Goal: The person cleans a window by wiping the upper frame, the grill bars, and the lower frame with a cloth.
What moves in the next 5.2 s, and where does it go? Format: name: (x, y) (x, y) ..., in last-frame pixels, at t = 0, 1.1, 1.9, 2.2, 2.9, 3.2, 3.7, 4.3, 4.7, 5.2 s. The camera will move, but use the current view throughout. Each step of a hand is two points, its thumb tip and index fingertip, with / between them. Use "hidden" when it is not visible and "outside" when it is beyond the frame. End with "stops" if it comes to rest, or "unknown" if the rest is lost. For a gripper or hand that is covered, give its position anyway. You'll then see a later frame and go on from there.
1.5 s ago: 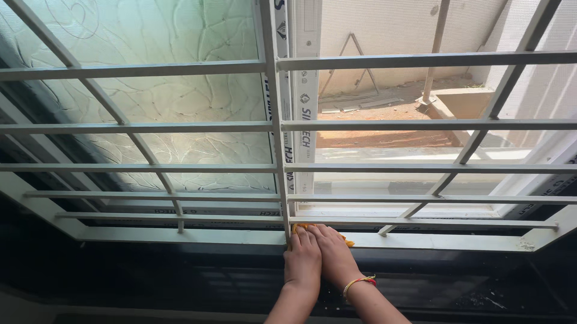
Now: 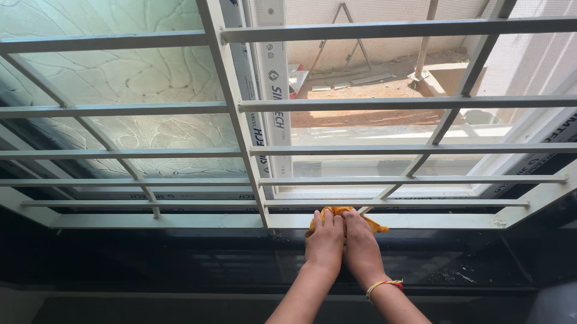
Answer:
yellow-orange cloth: (343, 219) (324, 220) (321, 213) (334, 212) (329, 216) (342, 215) (300, 213) (336, 214) (281, 216) (304, 208)
left hand: (340, 247)/(335, 220) (321, 254)/(315, 209) (331, 237)/(325, 205) (332, 230)/(332, 206) (324, 240)/(325, 212) (334, 237)/(332, 209) (289, 242)/(286, 214) (327, 246)/(325, 220) (298, 253)/(275, 222) (305, 239)/(302, 204)
right hand: (344, 236)/(346, 212) (325, 248)/(324, 206) (332, 230)/(327, 204) (339, 232)/(341, 204) (332, 235)/(327, 213) (338, 233)/(339, 211) (296, 235)/(294, 213) (334, 232)/(329, 213) (293, 240)/(285, 217) (313, 227)/(312, 205)

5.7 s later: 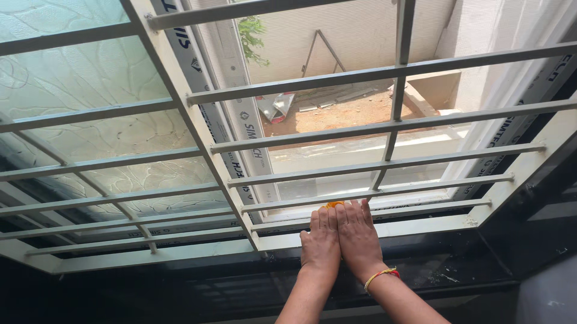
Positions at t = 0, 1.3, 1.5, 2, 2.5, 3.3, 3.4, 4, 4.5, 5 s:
yellow-orange cloth: (334, 209) (309, 206) (278, 203) (329, 201) (306, 215) (340, 222) (334, 231) (284, 209) (343, 203) (341, 201)
left hand: (334, 233)/(330, 205) (308, 227)/(301, 203) (278, 232)/(271, 202) (333, 225)/(323, 198) (305, 238)/(301, 212) (349, 248)/(341, 221) (341, 262)/(330, 231) (284, 244)/(274, 209) (346, 232)/(336, 200) (342, 230)/(336, 200)
right hand: (340, 225)/(336, 204) (314, 222)/(311, 200) (282, 219)/(279, 198) (339, 221)/(335, 198) (312, 234)/(310, 211) (354, 244)/(347, 222) (341, 251)/(335, 230) (286, 227)/(283, 205) (349, 220)/(346, 196) (348, 223)/(348, 197)

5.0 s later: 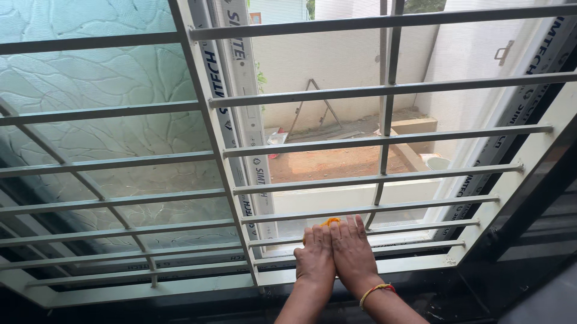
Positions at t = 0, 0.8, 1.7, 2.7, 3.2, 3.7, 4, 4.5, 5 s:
yellow-orange cloth: (329, 225) (337, 225) (284, 231) (249, 225) (263, 228) (346, 217) (349, 218) (278, 222) (353, 228)
left hand: (330, 253)/(325, 224) (342, 250)/(334, 221) (279, 257)/(271, 231) (257, 255)/(245, 228) (256, 239)/(252, 228) (344, 227)/(338, 217) (343, 237)/(338, 219) (273, 243)/(267, 221) (353, 244)/(347, 230)
right hand: (336, 245)/(335, 221) (349, 242)/(346, 219) (287, 248)/(287, 230) (255, 253)/(251, 226) (264, 239)/(260, 221) (360, 231)/(356, 210) (356, 237)/(354, 210) (284, 236)/(286, 218) (369, 247)/(360, 221)

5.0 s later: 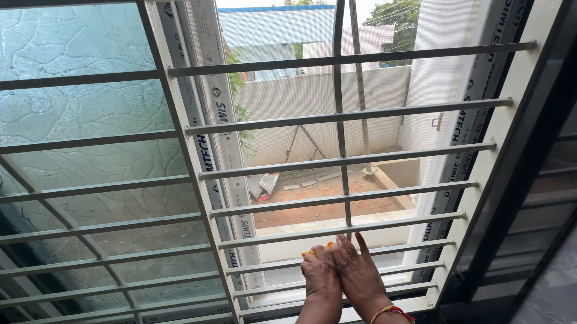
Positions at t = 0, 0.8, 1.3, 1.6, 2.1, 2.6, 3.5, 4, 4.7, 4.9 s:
yellow-orange cloth: (325, 250) (266, 256) (270, 253) (278, 260) (290, 250) (290, 246) (329, 239) (281, 257) (264, 255) (254, 256)
left hand: (327, 266)/(321, 253) (256, 272)/(253, 258) (260, 267)/(254, 250) (260, 272)/(253, 250) (287, 263)/(268, 235) (286, 265)/(271, 235) (317, 264)/(313, 232) (258, 274)/(258, 250) (252, 272)/(253, 251) (250, 274)/(247, 248)
right hand: (340, 267)/(331, 242) (273, 268)/(272, 248) (277, 282)/(276, 248) (273, 284)/(296, 263) (301, 248)/(312, 236) (297, 257)/(310, 228) (331, 261)/(316, 228) (288, 273)/(282, 242) (273, 266)/(267, 237) (264, 268)/(255, 239)

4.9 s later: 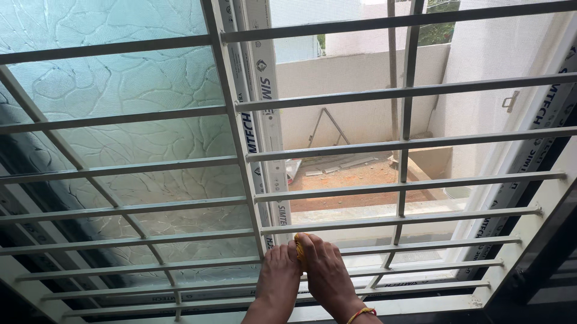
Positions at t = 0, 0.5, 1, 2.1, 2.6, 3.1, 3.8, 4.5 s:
yellow-orange cloth: (300, 250) (372, 241) (306, 245) (323, 243) (352, 246) (295, 233) (293, 240) (383, 227)
left hand: (295, 267)/(292, 241) (357, 270)/(351, 235) (291, 267)/(292, 235) (309, 262)/(304, 232) (339, 268)/(334, 236) (284, 269)/(278, 235) (282, 255)/(278, 234) (365, 243)/(356, 217)
right hand: (311, 263)/(302, 234) (379, 261)/(368, 231) (313, 267)/(302, 235) (332, 258)/(322, 229) (361, 264)/(353, 232) (309, 262)/(300, 229) (310, 250)/(297, 224) (387, 243)/(382, 214)

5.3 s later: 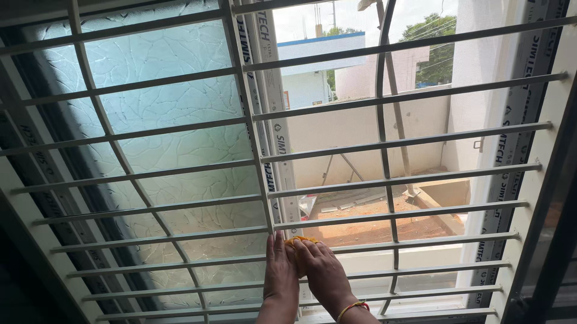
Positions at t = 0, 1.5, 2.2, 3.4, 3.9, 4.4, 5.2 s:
yellow-orange cloth: (300, 247) (340, 249) (305, 257) (291, 255) (284, 234) (283, 233) (289, 244)
left hand: (293, 270)/(291, 240) (334, 272)/(324, 247) (292, 273)/(286, 252) (286, 279)/(280, 251) (285, 253)/(276, 234) (284, 246)/(279, 238) (281, 253)/(275, 239)
right hand: (308, 262)/(297, 240) (351, 266)/(332, 244) (308, 272)/(292, 251) (297, 271)/(281, 248) (285, 249)/(280, 229) (289, 244)/(282, 225) (294, 245)/(285, 225)

